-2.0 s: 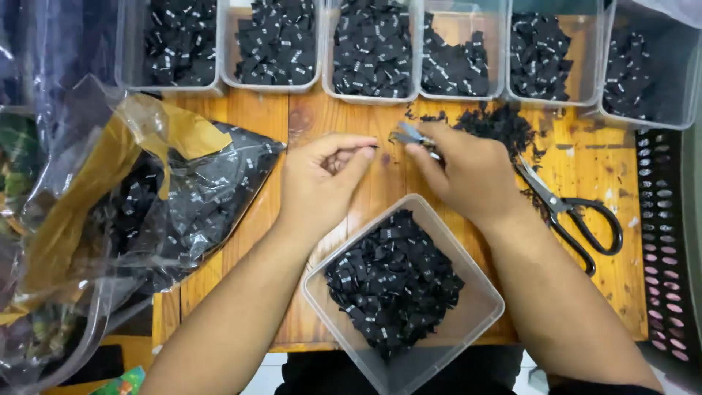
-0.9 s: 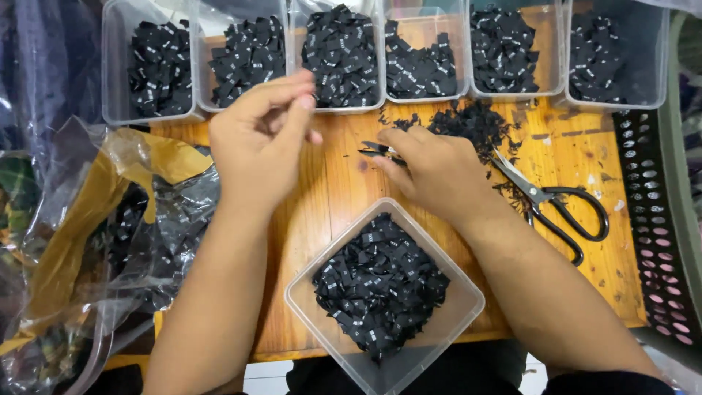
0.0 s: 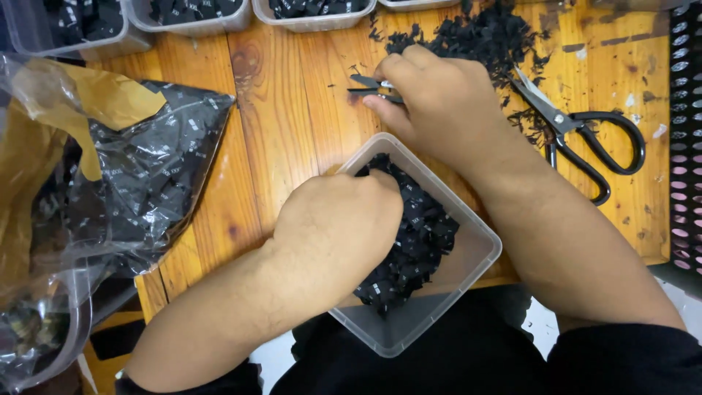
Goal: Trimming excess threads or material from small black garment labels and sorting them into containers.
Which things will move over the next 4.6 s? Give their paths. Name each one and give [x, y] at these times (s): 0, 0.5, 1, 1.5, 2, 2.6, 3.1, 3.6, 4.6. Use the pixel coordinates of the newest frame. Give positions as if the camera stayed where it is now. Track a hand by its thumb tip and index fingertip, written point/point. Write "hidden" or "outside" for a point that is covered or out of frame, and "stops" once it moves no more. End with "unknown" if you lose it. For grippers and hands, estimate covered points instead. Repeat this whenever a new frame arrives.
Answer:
small black thread snips: [382, 90] [385, 90] [388, 91] [396, 73] [408, 52] [407, 50] [405, 50] [410, 51] [415, 58]
small black garment label: hidden hidden hidden [337, 39] [351, 55] [362, 37] [368, 42] [371, 42] [375, 50]
left hand: [354, 207]/[361, 213] [373, 209]/[379, 224] [392, 164]/[393, 131] [339, 51]/[346, 12] [354, 61]/[351, 61] [360, 46]/[359, 45] [370, 51]/[369, 43] [363, 49]/[366, 36] [372, 55]/[374, 45]
right hand: [369, 102]/[382, 75] [372, 102]/[390, 76] [378, 104]/[397, 82] [380, 84]/[393, 61] [393, 55]/[400, 38] [398, 58]/[391, 29] [402, 55]/[391, 32] [392, 48]/[386, 37] [397, 57]/[388, 43]

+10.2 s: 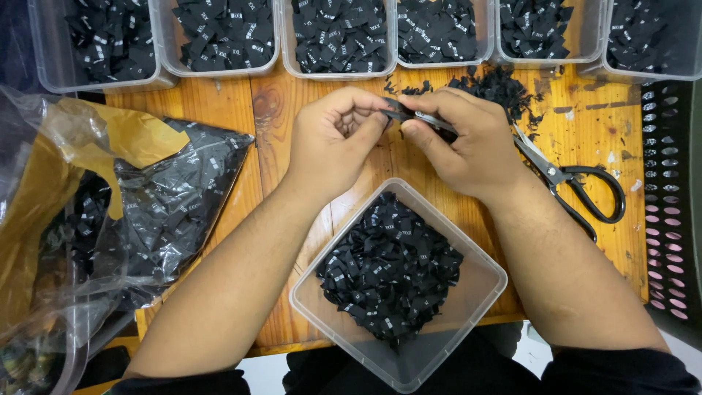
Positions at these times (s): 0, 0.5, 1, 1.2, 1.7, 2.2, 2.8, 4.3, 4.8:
small black thread snips: [420, 116] [436, 102] [433, 106] [431, 106] [425, 109] [421, 115] stops
left hand: [383, 112]/[393, 101] [393, 125]/[397, 109] [401, 128]/[396, 120] [401, 130]/[392, 123] [396, 130]/[388, 122] [399, 128]/[396, 120] [399, 125]/[398, 115] [391, 119]/[397, 108] [390, 118]/[395, 104]
right hand: [405, 118]/[400, 102] [422, 105]/[420, 88] [420, 104]/[417, 90] [418, 104]/[414, 89] [412, 109]/[407, 92] [405, 114]/[401, 97] stops

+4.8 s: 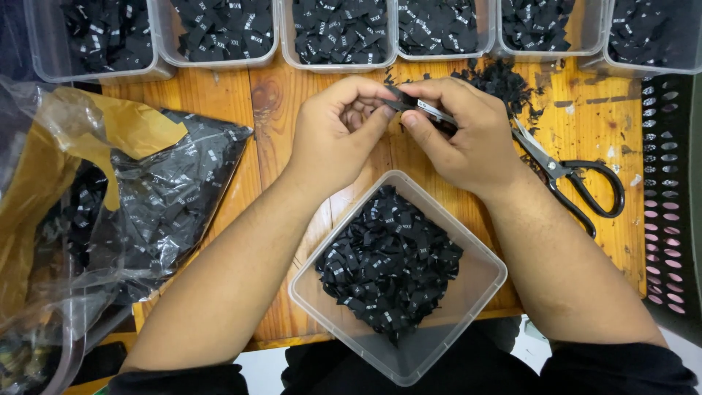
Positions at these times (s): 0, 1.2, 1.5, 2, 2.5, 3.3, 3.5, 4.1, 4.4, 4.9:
small black thread snips: [421, 108] [463, 95] [454, 104] [460, 110] [463, 95] [444, 82] [438, 97] [431, 105] stops
small black garment label: [393, 105] [394, 101] [404, 108] [408, 113] [410, 109] [393, 99] [389, 94] stops
left hand: [389, 110]/[395, 96] [396, 109]/[388, 86] [402, 113]/[393, 89] [401, 118]/[402, 90] [398, 116]/[398, 82] [390, 105]/[392, 88] [388, 103]/[386, 93] [390, 103]/[392, 89] [388, 99]/[385, 89] [388, 100]/[390, 86]
right hand: [403, 108]/[400, 87] [423, 106]/[427, 97] [410, 115]/[414, 107] [414, 111]/[414, 105] [424, 104]/[425, 100] [449, 85]/[419, 85] [428, 100]/[412, 79] [406, 112]/[410, 87] [411, 106]/[415, 90] [414, 104]/[415, 89]

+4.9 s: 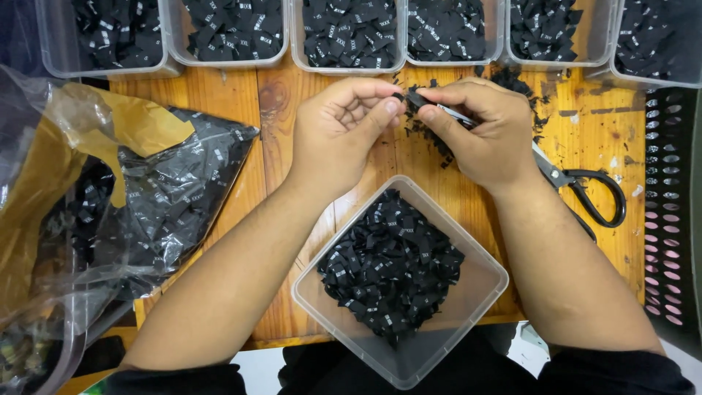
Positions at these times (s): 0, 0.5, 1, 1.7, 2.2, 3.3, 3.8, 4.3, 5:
small black garment label: [399, 98] [400, 100] [402, 101] [403, 101] [403, 104] [407, 105] [389, 91] [390, 95] [371, 75]
left hand: [397, 106]/[399, 91] [394, 104]/[398, 95] [397, 108]/[400, 98] [396, 107]/[400, 97] [399, 111]/[403, 99] [402, 116]/[404, 103] [386, 97]/[376, 88] [383, 101]/[380, 91] [358, 95]/[374, 55]

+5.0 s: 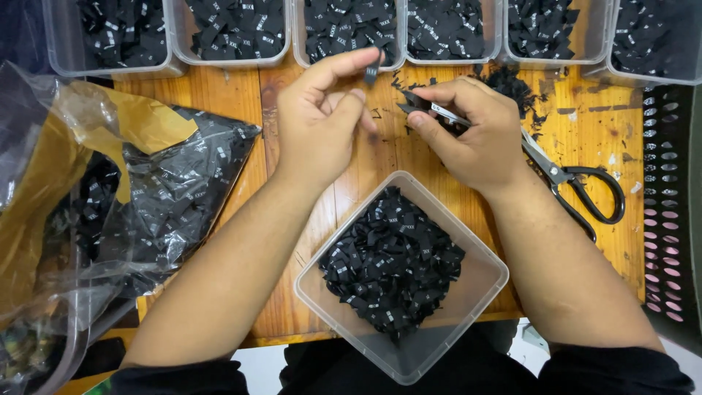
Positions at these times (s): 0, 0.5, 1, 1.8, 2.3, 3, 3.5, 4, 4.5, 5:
small black thread snips: [435, 111] [435, 112] [425, 118] [413, 133] [407, 142] [408, 144] [416, 133] [413, 137] [418, 131] [487, 115]
square clear plastic tub of black labels: [401, 278] [401, 278] [401, 278] [401, 278] [401, 278] [410, 262] [415, 263] [409, 257] stops
left hand: [359, 92]/[375, 52] [365, 99]/[362, 31] [376, 101]/[399, 93] [407, 179]/[430, 177] [368, 239]/[382, 234] [388, 244]/[394, 252] [340, 240]/[373, 235] [378, 224]/[389, 232] [403, 215]/[416, 217] [413, 202]/[414, 187]
right hand: [413, 114]/[418, 92] [413, 114]/[416, 95] [400, 125]/[406, 103] [400, 144]/[391, 107] [391, 150]/[397, 127] [391, 154]/[396, 127] [394, 142]/[402, 114] [394, 144]/[400, 117] [393, 141]/[401, 115] [454, 107]/[457, 84]

